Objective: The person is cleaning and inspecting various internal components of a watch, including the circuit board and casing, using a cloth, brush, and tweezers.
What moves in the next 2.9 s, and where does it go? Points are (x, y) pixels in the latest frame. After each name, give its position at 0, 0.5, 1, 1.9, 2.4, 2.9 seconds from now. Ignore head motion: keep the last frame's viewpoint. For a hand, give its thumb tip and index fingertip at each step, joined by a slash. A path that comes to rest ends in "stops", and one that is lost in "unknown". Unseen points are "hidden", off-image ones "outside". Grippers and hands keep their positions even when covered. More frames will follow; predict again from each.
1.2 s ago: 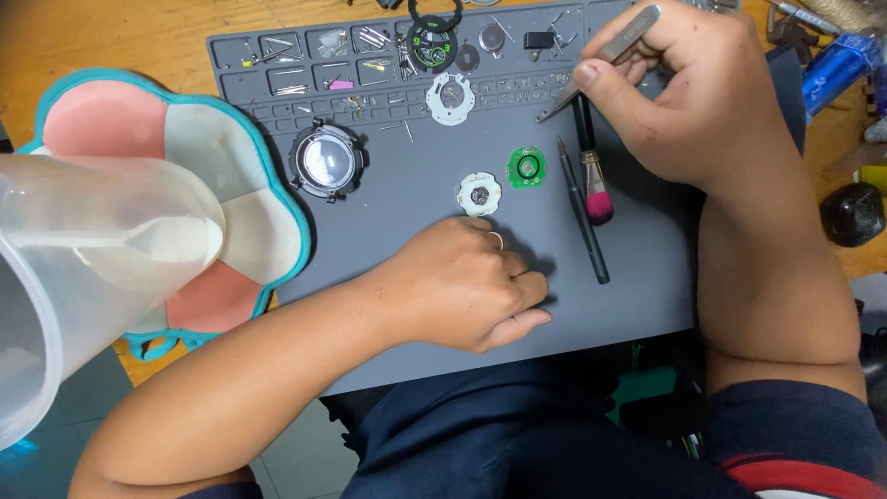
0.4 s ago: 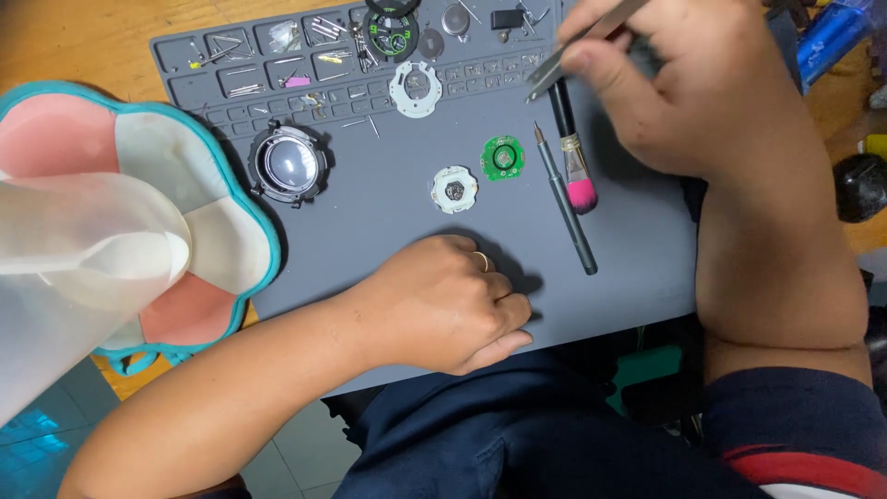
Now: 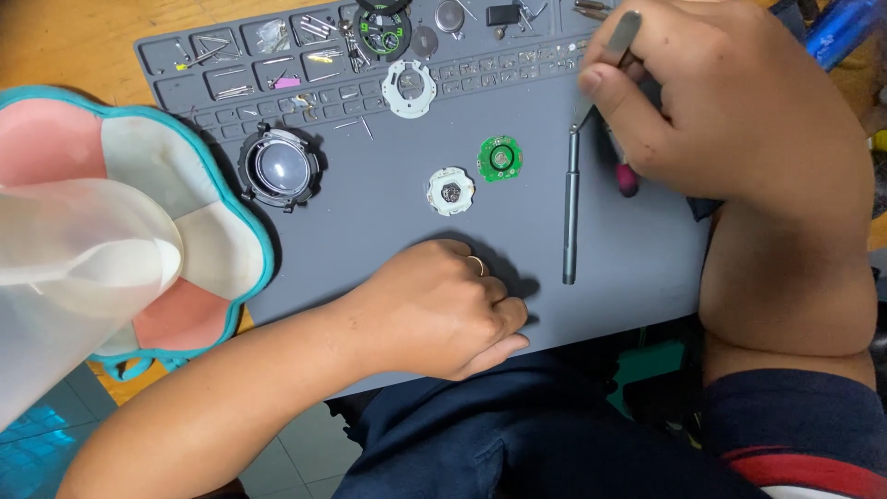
metal tweezers: (606, 67) outside (603, 22) (491, 41) (562, 92) (601, 122)
left hand: (523, 342)/(485, 321) (519, 359)/(500, 331) (517, 356)/(494, 330) (511, 364)/(488, 336) (509, 382)/(504, 346) (507, 380)/(498, 347)
right hand: (599, 68)/(598, 67) outside (559, 32)/outside (470, 47)/(479, 27) (532, 92)/(542, 86) (566, 119)/(575, 107)

